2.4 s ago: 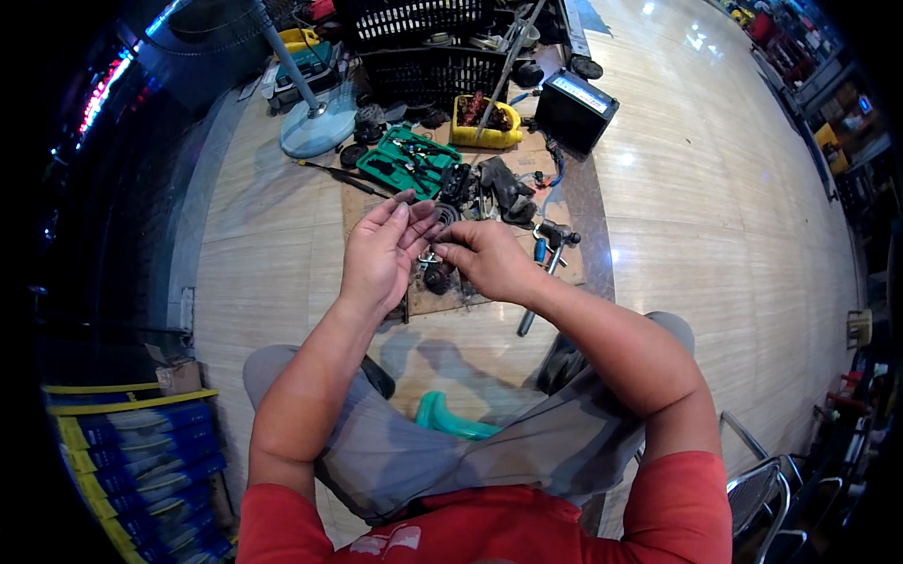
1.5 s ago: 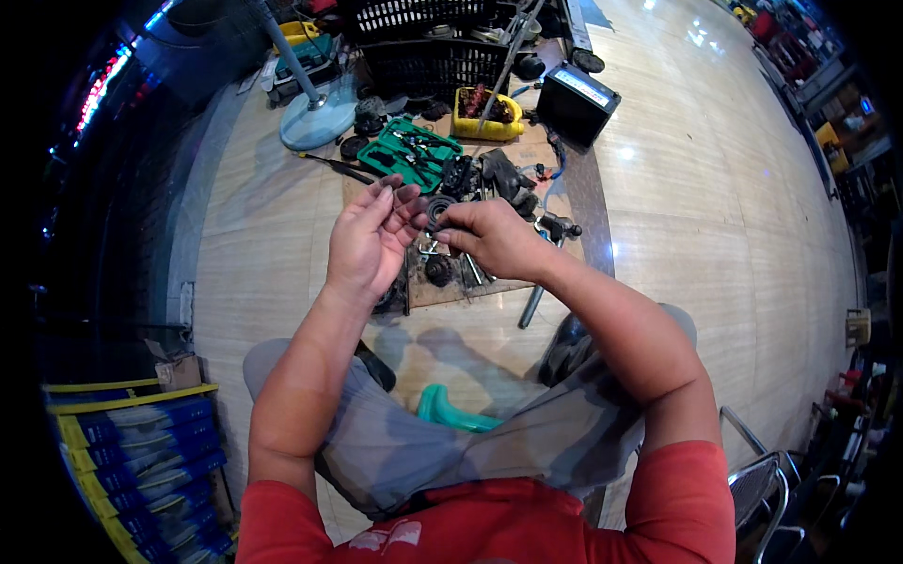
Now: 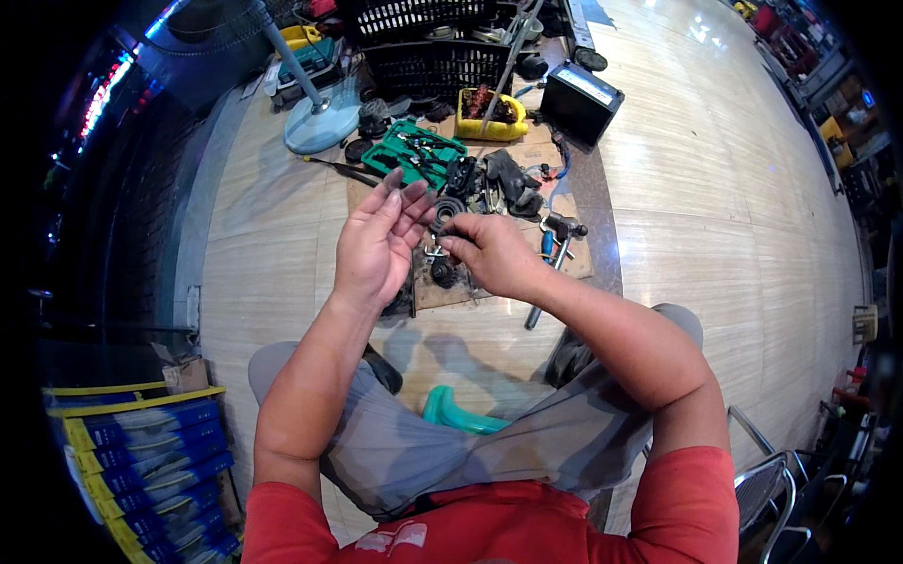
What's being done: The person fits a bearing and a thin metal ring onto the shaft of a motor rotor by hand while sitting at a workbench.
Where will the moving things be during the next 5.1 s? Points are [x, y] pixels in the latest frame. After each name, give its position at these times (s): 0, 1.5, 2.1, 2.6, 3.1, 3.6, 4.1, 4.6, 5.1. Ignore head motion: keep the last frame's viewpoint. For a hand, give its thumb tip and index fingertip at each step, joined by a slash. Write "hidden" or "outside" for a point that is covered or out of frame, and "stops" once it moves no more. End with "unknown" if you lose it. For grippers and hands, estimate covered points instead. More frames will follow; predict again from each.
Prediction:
thin dark wire ring: [427, 230] [435, 219] [436, 216] [421, 224] [460, 240] [447, 227] [429, 229] [423, 232] [447, 236]
left hand: [391, 197]/[401, 172] [420, 211]/[431, 190] [423, 210]/[435, 191] [380, 194]/[394, 173] [453, 258]/[464, 254] [438, 219]/[451, 203] [404, 200]/[414, 178] [388, 197]/[402, 178] [409, 211]/[428, 193]
right hand: [443, 245]/[448, 240] [441, 233]/[448, 223] [436, 223]/[456, 223] [438, 241]/[442, 236] [464, 231]/[468, 221] [458, 238]/[459, 233] [442, 250]/[447, 243] [443, 255]/[450, 247] [457, 260]/[461, 249]

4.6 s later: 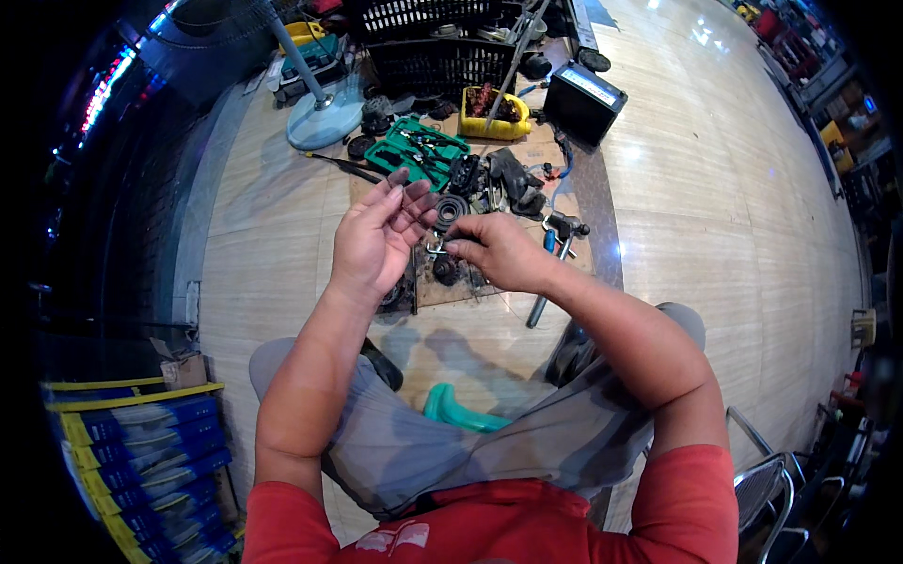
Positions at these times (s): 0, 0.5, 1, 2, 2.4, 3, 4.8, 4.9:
thin dark wire ring: [429, 227] [453, 231] [472, 241] [435, 227] [426, 230] [437, 220] [461, 242] [460, 244]
left hand: [394, 192]/[409, 173] [416, 206]/[435, 188] [457, 250]/[477, 239] [410, 196]/[426, 179] [396, 194]/[412, 178] [417, 201]/[434, 188] [450, 249]/[468, 245] [457, 260]/[473, 257]
right hand: [449, 251]/[455, 243] [463, 256]/[466, 245] [475, 239]/[481, 228] [449, 250]/[455, 240] [444, 255]/[453, 243] [442, 237]/[445, 229] [472, 241]/[474, 229] [475, 238]/[478, 227]

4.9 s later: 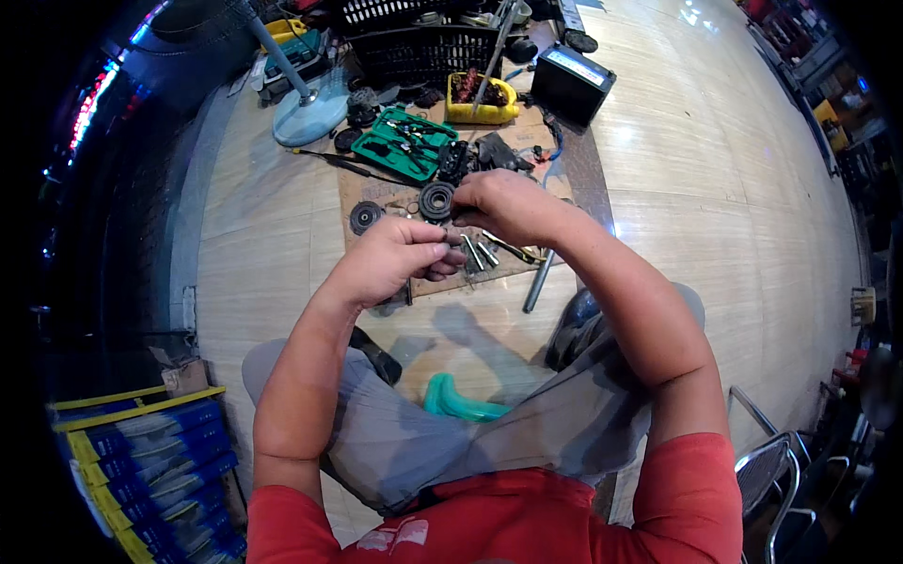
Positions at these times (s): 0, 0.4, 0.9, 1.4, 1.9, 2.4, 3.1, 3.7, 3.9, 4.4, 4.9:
thin dark wire ring: [449, 231] [450, 224] [431, 213] [416, 215] [421, 209] [437, 213] [411, 210] [439, 211] [450, 226] [430, 211] [416, 211]
left hand: [445, 248]/[463, 244] [444, 250]/[447, 244] [415, 194]/[428, 175] [387, 183]/[403, 168] [408, 193]/[425, 177] [429, 206]/[452, 196] [365, 176]/[382, 160] [406, 199]/[432, 193] [444, 238]/[464, 236] [416, 200]/[435, 187] [359, 171]/[374, 154]
right hand: [464, 225]/[466, 214] [468, 219]/[480, 211] [442, 222]/[448, 219] [426, 236]/[430, 221] [425, 221]/[424, 209] [431, 227]/[426, 199] [426, 225]/[427, 233] [449, 229]/[453, 219] [460, 215]/[467, 205] [445, 221]/[446, 214] [429, 226]/[433, 217]

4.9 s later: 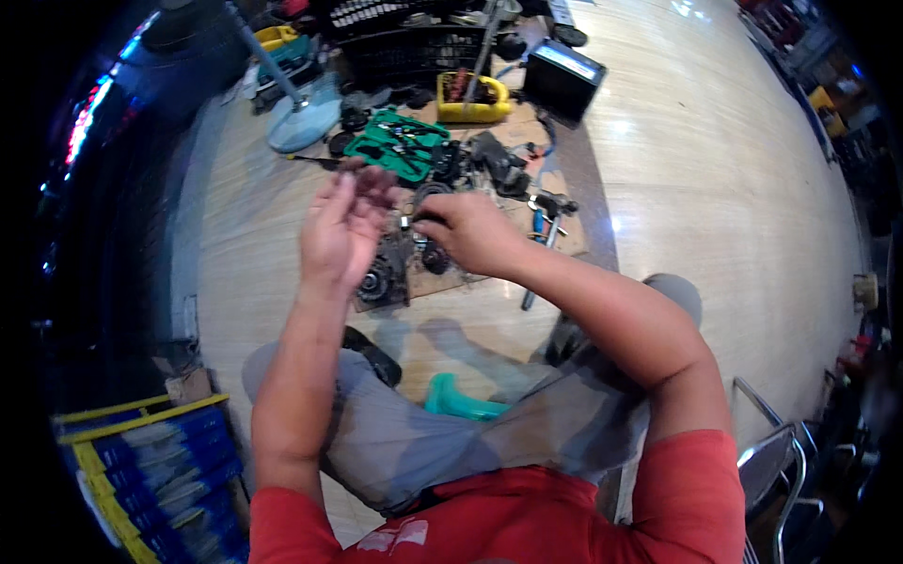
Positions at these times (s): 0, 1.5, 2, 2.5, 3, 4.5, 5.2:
thin dark wire ring: [402, 214] [393, 211] [439, 222] [411, 211] [397, 216] [417, 218] [405, 218]
left hand: [344, 178]/[357, 161] [356, 187]/[369, 167] [436, 248]/[452, 243] [404, 199]/[418, 181] [356, 184]/[371, 163] [393, 196]/[414, 178] [374, 199]/[397, 186]
right hand: [416, 229]/[420, 219] [418, 227]/[429, 237] [452, 212]/[455, 202] [426, 222]/[431, 217] [420, 238]/[423, 224] [421, 237]/[405, 211] [428, 229]/[431, 220]

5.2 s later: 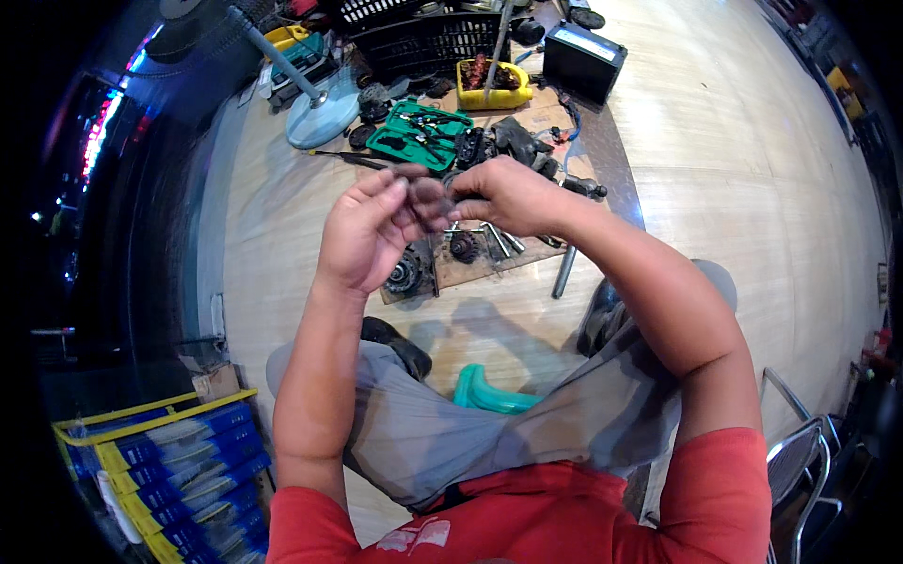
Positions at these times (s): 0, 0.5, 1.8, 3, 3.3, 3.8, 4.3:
thin dark wire ring: [430, 204] [442, 186] [417, 211] [351, 170] [334, 161] [447, 179] [447, 193]
left hand: [397, 185]/[421, 171] [431, 199]/[447, 187] [371, 172]/[385, 159] [256, 171]/[261, 154] [322, 163]/[331, 148] [439, 191]/[450, 179] [440, 201]/[444, 190]
right hand: [455, 216]/[458, 206] [460, 193]/[464, 185] [438, 237]/[440, 245] [467, 177]/[485, 170] [489, 267]/[471, 175] [459, 169]/[446, 154] [453, 188]/[457, 183]

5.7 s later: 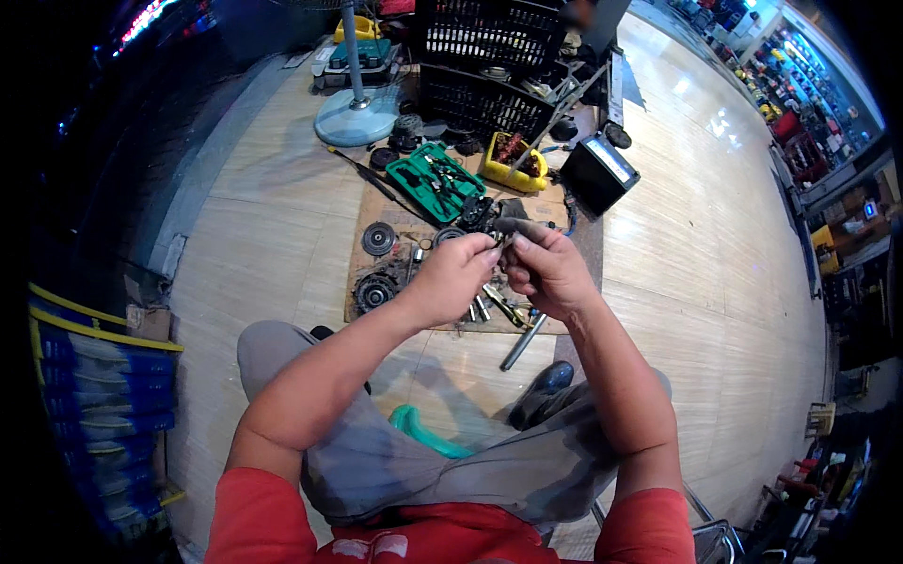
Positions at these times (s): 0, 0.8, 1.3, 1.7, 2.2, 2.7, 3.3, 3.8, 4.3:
thin dark wire ring: [502, 244] [501, 250] [500, 253] [499, 260] [500, 257] [503, 257] [504, 263] [509, 266] [496, 249]
left hand: [499, 252]/[499, 264] [496, 258]/[500, 274] [496, 265]/[500, 283] [490, 282]/[486, 288] [494, 278]/[496, 291] [491, 275]/[496, 290] [484, 270]/[492, 286] [496, 298]/[514, 288] [458, 265]/[467, 254]
right hand: [515, 239]/[500, 230] [509, 241]/[495, 240] [508, 239]/[496, 246] [506, 237]/[496, 245] [505, 232]/[499, 242] [513, 224]/[504, 237] [507, 231]/[508, 247] [504, 236]/[504, 250] [504, 239]/[495, 256]

